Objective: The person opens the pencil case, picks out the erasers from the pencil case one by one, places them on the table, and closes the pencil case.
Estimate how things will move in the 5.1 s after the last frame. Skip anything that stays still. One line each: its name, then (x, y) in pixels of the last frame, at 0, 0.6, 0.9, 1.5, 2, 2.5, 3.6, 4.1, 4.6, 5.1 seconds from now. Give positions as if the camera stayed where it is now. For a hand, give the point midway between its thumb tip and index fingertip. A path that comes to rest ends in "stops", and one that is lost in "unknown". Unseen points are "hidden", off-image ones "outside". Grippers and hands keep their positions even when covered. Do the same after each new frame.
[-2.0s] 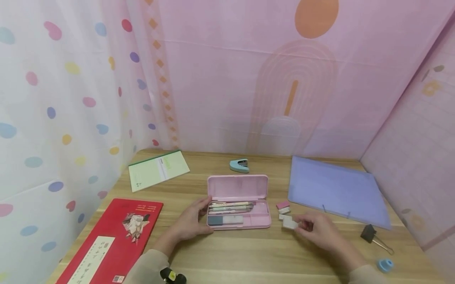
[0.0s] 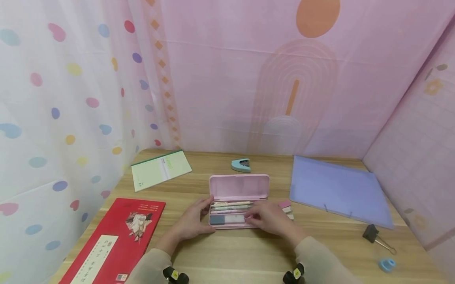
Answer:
long white eraser: (235, 219) (235, 219) (235, 220) (235, 220) (235, 221) (235, 221) (288, 226) (296, 237) stops
right hand: (235, 218) (232, 219) (232, 220) (231, 219) (231, 221) (234, 222) (284, 228) (292, 237) (289, 234) (255, 214)

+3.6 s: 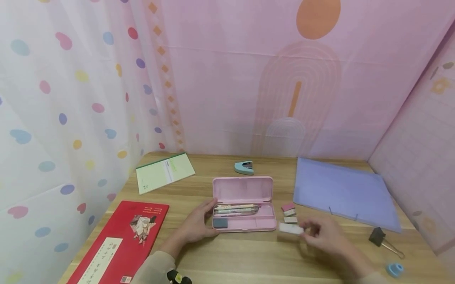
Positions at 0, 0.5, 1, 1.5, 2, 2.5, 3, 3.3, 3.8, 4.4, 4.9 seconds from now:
long white eraser: (291, 229) (299, 240) stops
dark blue eraser: (220, 223) (220, 223) (220, 223) (220, 223) (220, 223) (220, 223) (220, 223) (220, 223) (221, 223) (254, 218) (303, 251)
right hand: (287, 231) (295, 240) (293, 237) (258, 217) (221, 222) (218, 224) (218, 223) (216, 224) (216, 223) (250, 216) (297, 247)

